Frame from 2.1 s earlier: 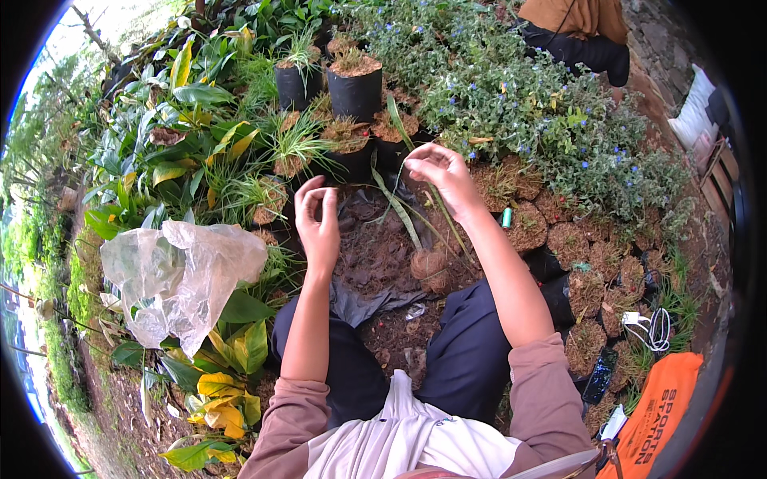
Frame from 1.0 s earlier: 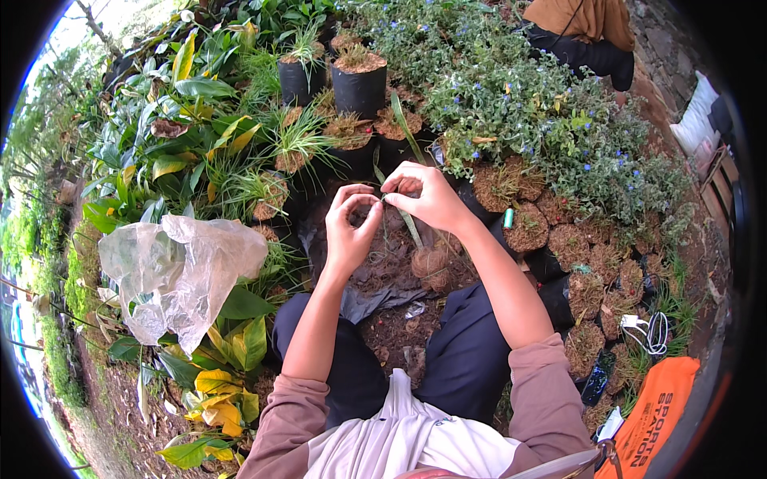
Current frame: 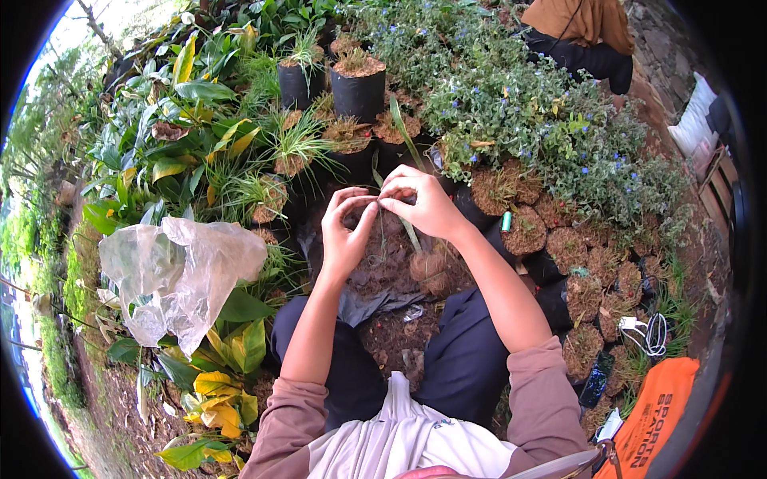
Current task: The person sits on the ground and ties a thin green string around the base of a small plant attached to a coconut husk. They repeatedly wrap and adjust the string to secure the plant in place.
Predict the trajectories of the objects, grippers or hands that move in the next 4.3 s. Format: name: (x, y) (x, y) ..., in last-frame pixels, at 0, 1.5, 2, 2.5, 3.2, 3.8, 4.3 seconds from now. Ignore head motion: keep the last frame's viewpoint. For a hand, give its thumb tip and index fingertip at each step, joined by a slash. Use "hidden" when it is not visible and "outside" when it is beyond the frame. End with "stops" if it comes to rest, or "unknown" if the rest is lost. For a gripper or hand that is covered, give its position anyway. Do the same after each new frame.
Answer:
thin green string: (379, 204) (365, 186) (434, 170) (484, 221) (482, 228) (510, 224) (464, 237)
left hand: (372, 208)/(371, 200) (294, 193)/(292, 192) (304, 175)/(305, 167) (301, 165)/(303, 159) (359, 155)/(367, 149) (504, 215)/(505, 205) (426, 237)/(422, 233)
right hand: (386, 202)/(386, 199) (432, 177)/(440, 176) (561, 169)/(569, 171) (638, 214)/(645, 217) (634, 186)/(637, 184) (522, 203)/(503, 198) (502, 238)/(498, 240)

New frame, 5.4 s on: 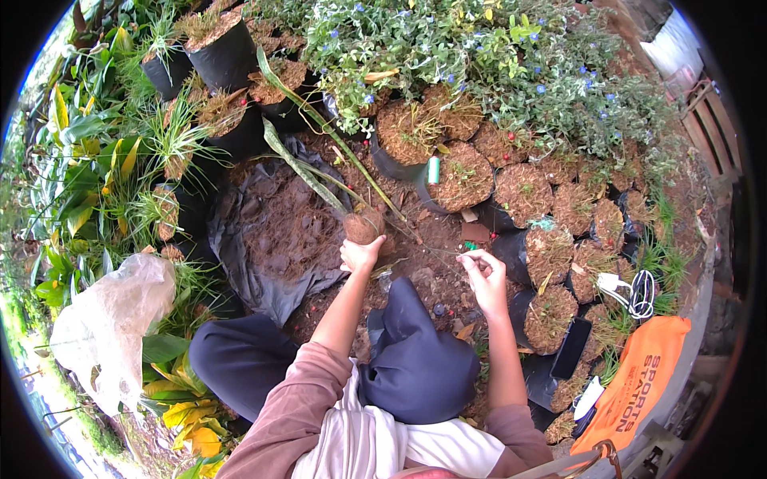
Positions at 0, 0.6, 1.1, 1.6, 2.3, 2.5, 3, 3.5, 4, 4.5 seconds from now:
small plant in coconut husk ball: (363, 226) (264, 213) (187, 223) (170, 242) (163, 236) (170, 232) (176, 237) (192, 234) (179, 241) (174, 227)
thin green string: (425, 245) (350, 217) (239, 254) (199, 344) (164, 259) (169, 256) (160, 269) (182, 250) (230, 207) (192, 210)
left hand: (385, 239)/(347, 241) (280, 232)/(280, 207) (184, 225)/(209, 204) (166, 243)/(194, 208) (194, 257)/(189, 218) (210, 255)/(200, 219) (205, 261)/(203, 222) (216, 271)/(217, 223) (198, 268)/(202, 223) (185, 233)/(191, 212)
right hand: (464, 259)/(460, 260) (447, 229)/(444, 231) (304, 312)/(305, 302) (206, 347)/(207, 335) (175, 262)/(179, 244) (176, 256)/(181, 240) (147, 234)/(149, 217) (151, 187)/(157, 172) (231, 197)/(232, 200) (240, 268)/(242, 269)

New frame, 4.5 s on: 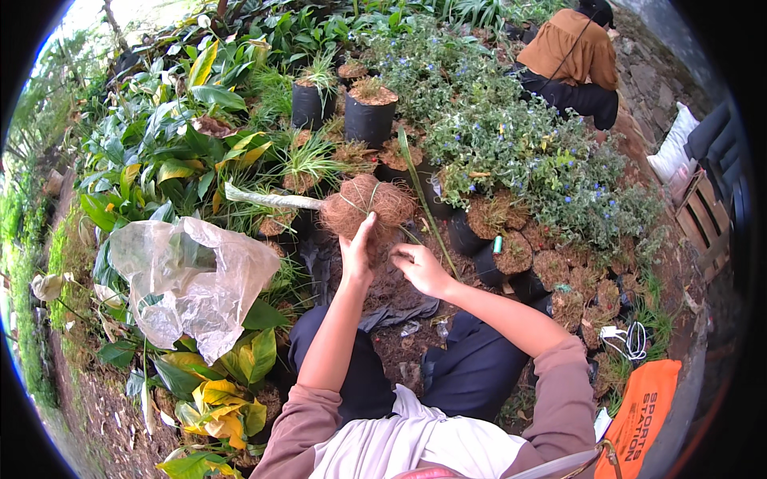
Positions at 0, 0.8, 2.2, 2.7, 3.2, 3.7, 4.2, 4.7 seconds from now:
small plant in coconut husk ball: (364, 208) (363, 214) (411, 234) (418, 241) (398, 227) (372, 213) (365, 212) (358, 212)
thin green string: (372, 206) (380, 219) (431, 244) (426, 252) (407, 236) (381, 213) (374, 215) (364, 213)
left hand: (372, 216)/(363, 209) (374, 227)/(354, 213) (425, 265)/(409, 230) (430, 275)/(415, 233) (410, 251)/(395, 227) (383, 224)/(366, 212) (373, 220)/(356, 210) (360, 214)/(357, 207)
right hand: (393, 259)/(390, 261) (401, 276)/(397, 276) (452, 181)/(449, 182) (443, 191)/(439, 195) (413, 231)/(407, 219) (395, 260)/(389, 256) (395, 266)/(393, 265) (406, 263)/(405, 256)

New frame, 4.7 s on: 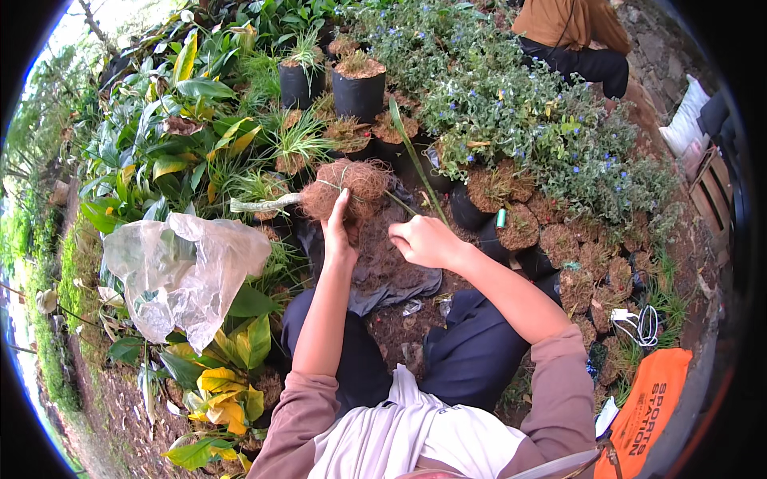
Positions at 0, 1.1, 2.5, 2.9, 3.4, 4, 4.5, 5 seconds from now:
small plant in coconut husk ball: (343, 190) (344, 197) (321, 192) (342, 191) (353, 192) (344, 198) stops
thin green string: (349, 192) (345, 197) (361, 228) (349, 192) (358, 190) (346, 190) (348, 192) (354, 191)
left hand: (343, 193)/(343, 186) (350, 198)/(337, 192) (323, 192)/(318, 187) (345, 192)/(332, 186) (359, 196)/(345, 188) (352, 199)/(338, 195) (356, 200)/(338, 197) (360, 201)/(343, 195)
right hand: (396, 242)/(394, 235) (362, 226)/(368, 216) (392, 251)/(392, 251) (379, 232)/(381, 236) (379, 219)/(386, 212) (369, 224)/(375, 216) (365, 227)/(373, 217) (378, 223)/(382, 216)

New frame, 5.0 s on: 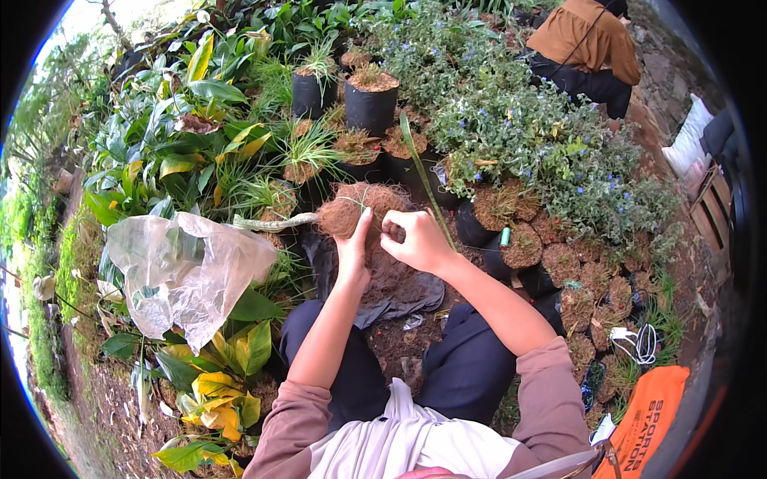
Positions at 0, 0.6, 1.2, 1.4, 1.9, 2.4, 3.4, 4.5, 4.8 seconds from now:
small plant in coconut husk ball: (358, 211) (347, 202) (346, 203) (347, 203) (352, 205) (377, 214) (391, 214) (396, 219) (400, 222)
thin green string: (364, 204) (356, 201) (358, 206) (359, 204) (362, 204) (393, 213) (409, 218) (412, 228) (415, 228)
left hand: (369, 214)/(351, 207) (349, 206)/(340, 196) (357, 208)/(332, 199) (358, 209)/(332, 197) (366, 212)/(339, 201) (398, 229)/(378, 211) (411, 236)/(391, 210) (411, 248)/(395, 212) (414, 250)/(399, 212)
right hand: (386, 236)/(390, 230) (405, 230)/(405, 225) (394, 266)/(395, 263) (397, 260)/(400, 259) (393, 272)/(394, 268) (408, 221)/(406, 218) (422, 199)/(423, 197) (432, 216)/(434, 209) (431, 215)/(434, 206)

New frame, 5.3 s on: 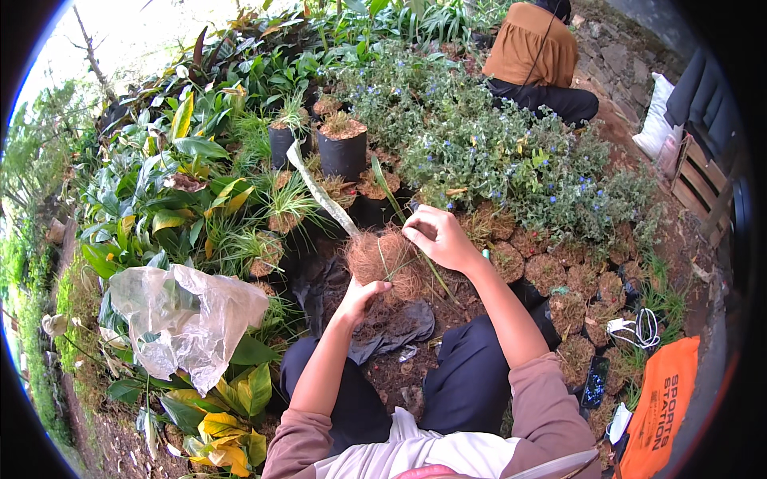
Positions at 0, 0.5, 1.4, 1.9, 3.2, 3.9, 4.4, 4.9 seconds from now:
small plant in coconut husk ball: (382, 260) (381, 259) (383, 262) (386, 263) (370, 255) (316, 245) (330, 249) (357, 251)
thin green string: (389, 263) (387, 265) (395, 269) (397, 271) (377, 252) (314, 239) (330, 243) (356, 250)
left hand: (388, 286)/(380, 258) (388, 284)/(381, 258) (389, 289)/(383, 261) (391, 291)/(383, 260) (379, 266)/(365, 249) (314, 250)/(312, 242) (330, 257)/(326, 248) (356, 268)/(359, 259)
right hand: (407, 234)/(410, 233) (412, 243)/(412, 236) (421, 247)/(419, 240) (420, 250)/(418, 243) (418, 251)/(423, 246) (464, 208)/(461, 211) (468, 240)/(469, 236) (399, 228)/(396, 247)

